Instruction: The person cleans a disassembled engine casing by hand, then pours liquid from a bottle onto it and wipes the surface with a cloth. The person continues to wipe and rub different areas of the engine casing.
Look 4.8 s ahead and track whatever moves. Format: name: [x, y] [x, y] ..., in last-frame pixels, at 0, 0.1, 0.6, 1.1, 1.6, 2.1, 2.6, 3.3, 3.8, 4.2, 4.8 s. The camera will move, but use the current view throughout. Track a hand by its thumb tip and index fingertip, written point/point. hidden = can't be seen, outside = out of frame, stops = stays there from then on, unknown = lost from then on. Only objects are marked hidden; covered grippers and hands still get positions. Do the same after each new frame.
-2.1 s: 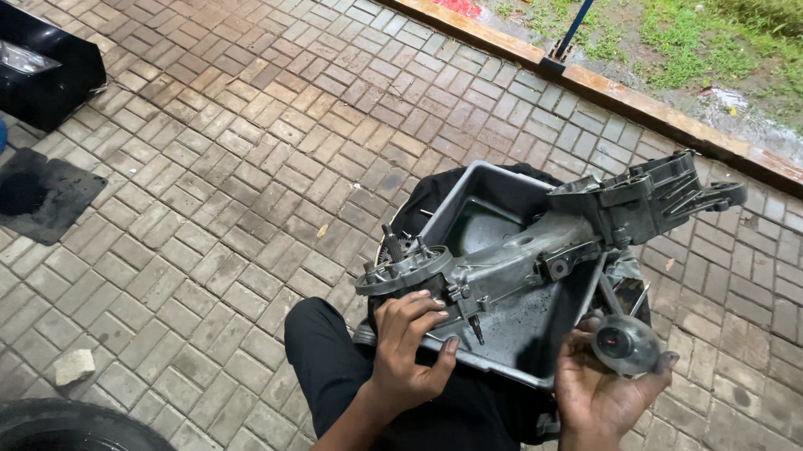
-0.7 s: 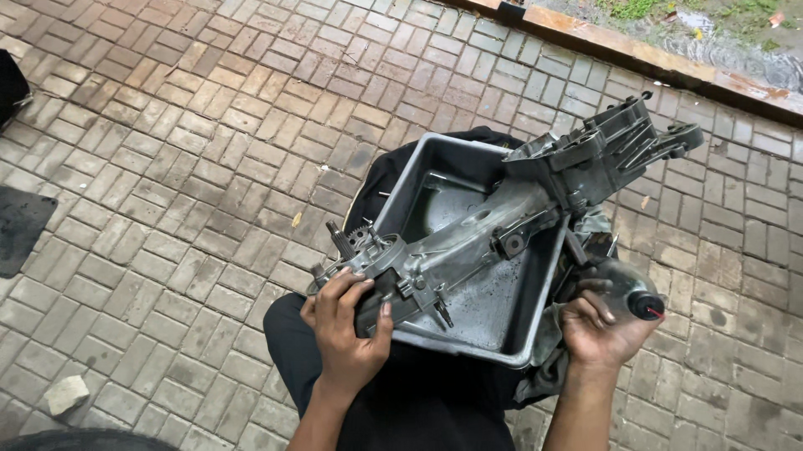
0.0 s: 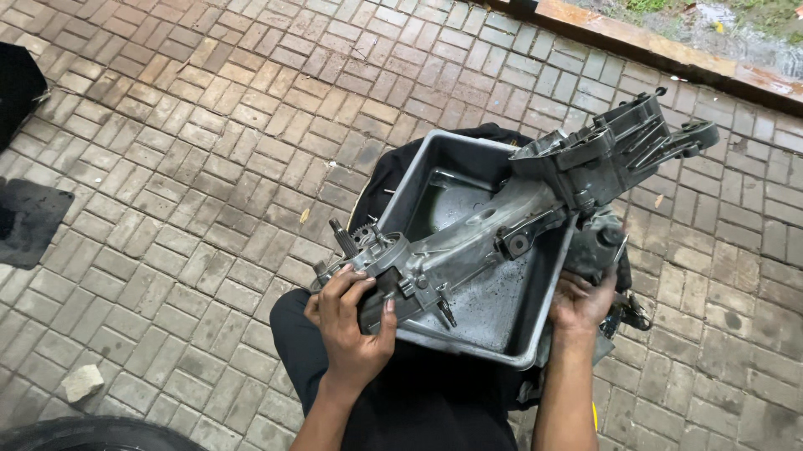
dirty white cloth: [542, 353] [542, 353] [542, 353] [564, 327] [584, 319] [448, 268] [464, 288] [473, 268] [483, 269] [449, 289] [450, 284]
right hand: [613, 260]/[582, 254] [610, 260]/[578, 255] [601, 296]/[593, 294] [556, 338]/[561, 328] [616, 310]/[662, 316] [427, 321]/[437, 273] [464, 313]/[473, 299] [477, 286]/[476, 266] [480, 290]/[479, 272] [466, 301]/[462, 286] [465, 296]/[463, 281]

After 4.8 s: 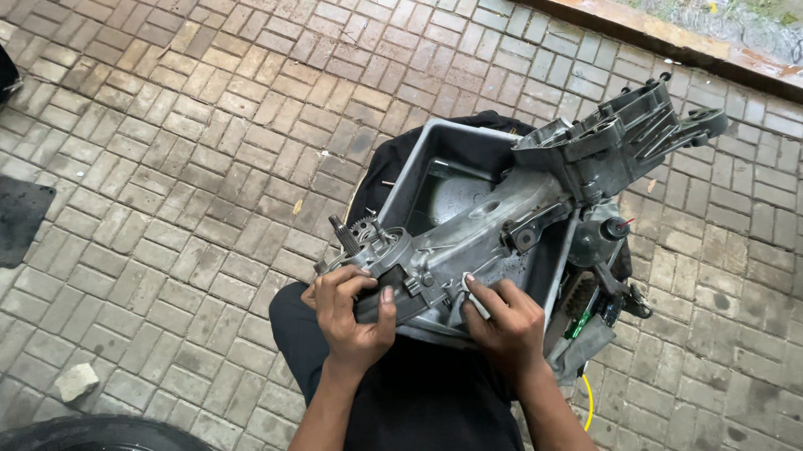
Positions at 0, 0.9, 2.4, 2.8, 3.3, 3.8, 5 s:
grey metal engine casing: [506, 215] [505, 189] [498, 186] [498, 185] [495, 183] [494, 177] [498, 201]
dirty white cloth: [469, 297] [478, 284] [429, 304] [427, 301] [422, 303] [341, 337] [403, 319]
left hand: [385, 292]/[372, 285] [359, 280]/[353, 268] [355, 251]/[366, 243] [353, 249]/[365, 242] [349, 250]/[361, 242] [332, 252]/[361, 244] [360, 276]/[380, 248]
right hand: [470, 293]/[468, 278] [475, 281]/[475, 265] [431, 291]/[437, 286] [429, 287]/[436, 284] [420, 288]/[430, 285] [344, 332]/[354, 307] [401, 313]/[409, 300]

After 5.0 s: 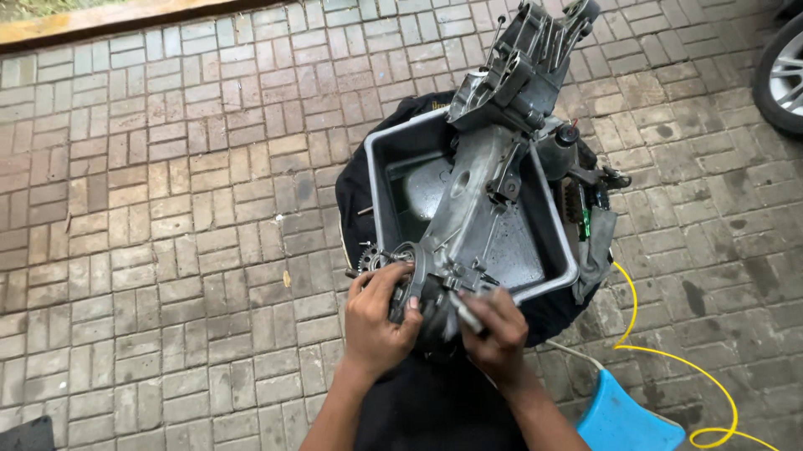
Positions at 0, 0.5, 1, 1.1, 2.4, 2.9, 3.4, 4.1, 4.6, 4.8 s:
grey metal engine casing: [481, 173] [472, 178] [470, 180] [467, 183] [455, 189] [454, 192] [456, 192] [459, 189] stops
dirty white cloth: [465, 312] [451, 338] [446, 349] [452, 337] [431, 348] [448, 335] [448, 317] [447, 312] [439, 310] [440, 312]
right hand: [460, 308]/[460, 294] [443, 340]/[440, 323] [435, 349]/[435, 335] [443, 332]/[449, 321] [415, 363]/[413, 357] [412, 346]/[409, 304] [428, 333]/[422, 305] [437, 325]/[439, 297] [412, 327]/[428, 292] [414, 318]/[419, 296]

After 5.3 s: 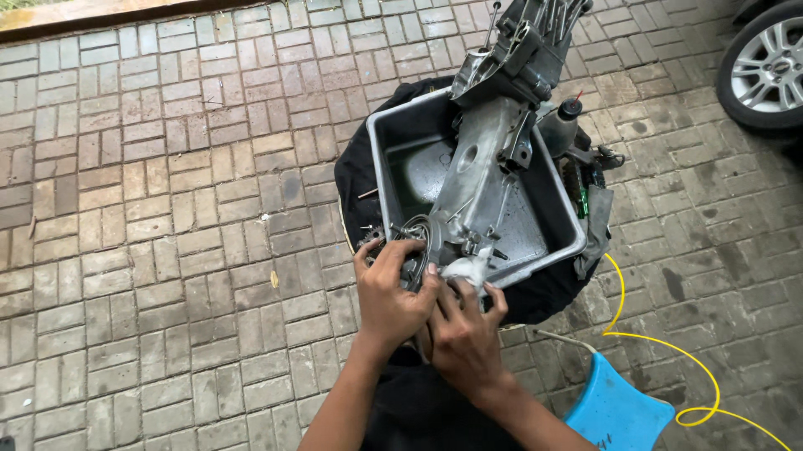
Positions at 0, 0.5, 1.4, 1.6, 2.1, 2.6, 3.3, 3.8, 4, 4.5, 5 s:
dirty white cloth: [467, 272] [463, 300] [459, 299] [502, 282] [470, 263] [460, 290] [457, 291] [450, 304] [475, 262] [477, 288] [518, 253]
right hand: [415, 316]/[425, 273] [453, 326]/[452, 319] [451, 321]/[455, 312] [506, 289]/[511, 277] [456, 287]/[447, 280] [434, 324]/[430, 318] [426, 324]/[420, 316] [421, 331]/[413, 323] [459, 281]/[458, 273] [485, 288]/[486, 278] [535, 252]/[539, 252]

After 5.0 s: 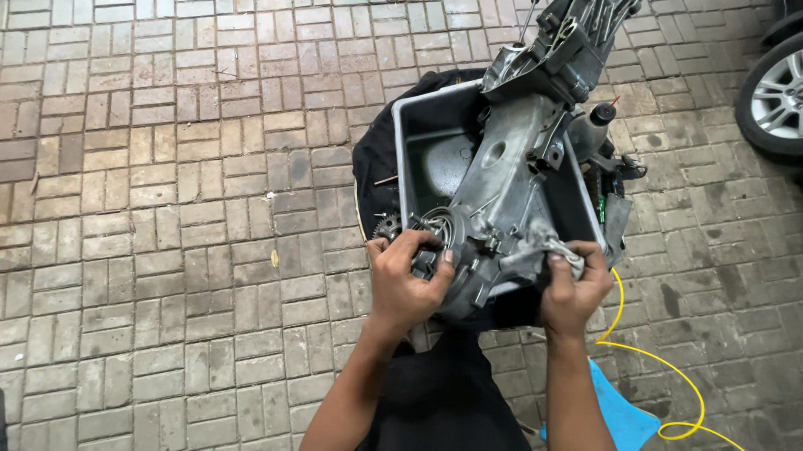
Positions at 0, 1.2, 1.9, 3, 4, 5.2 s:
grey metal engine casing: [514, 145] [518, 142] [515, 146] [521, 148] [535, 139] [542, 132]
dirty white cloth: [540, 254] [480, 292] [529, 273] [500, 282] [551, 251] [563, 129]
left hand: [448, 256]/[439, 246] [449, 253]/[442, 246] [450, 252]/[442, 245] [450, 251]/[444, 244] [477, 247]/[468, 220] [468, 214]/[438, 209]
right hand: [557, 255]/[561, 255] [472, 295]/[487, 295] [534, 292]/[536, 281] [488, 287]/[495, 285] [566, 242]/[573, 248] [568, 166]/[561, 135]

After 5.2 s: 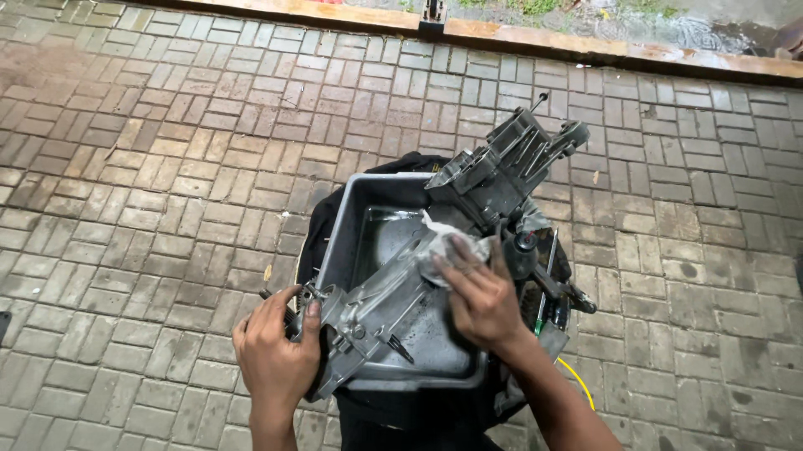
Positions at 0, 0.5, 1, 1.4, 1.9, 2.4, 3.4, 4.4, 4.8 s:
grey metal engine casing: [427, 248] [426, 250] [436, 250] [433, 249] [435, 248] [442, 249] [445, 244] [436, 247] [431, 249]
dirty white cloth: [450, 251] [450, 246] [484, 239] [481, 251] [471, 337] [464, 404] stops
left hand: [315, 308]/[301, 292] [314, 305]/[303, 292] [437, 329]/[418, 282] [444, 290]/[432, 249] [440, 291]/[434, 249] [436, 291]/[434, 248] [445, 289]/[433, 250] [439, 293]/[406, 254] [440, 292]/[405, 256]
right hand: [447, 288]/[435, 258] [462, 283]/[444, 260] [478, 264]/[484, 228] [481, 284]/[483, 252] [484, 352]/[486, 344] [478, 392]/[483, 353] [487, 353]/[494, 360] [463, 256]/[464, 251] [456, 276]/[453, 265]

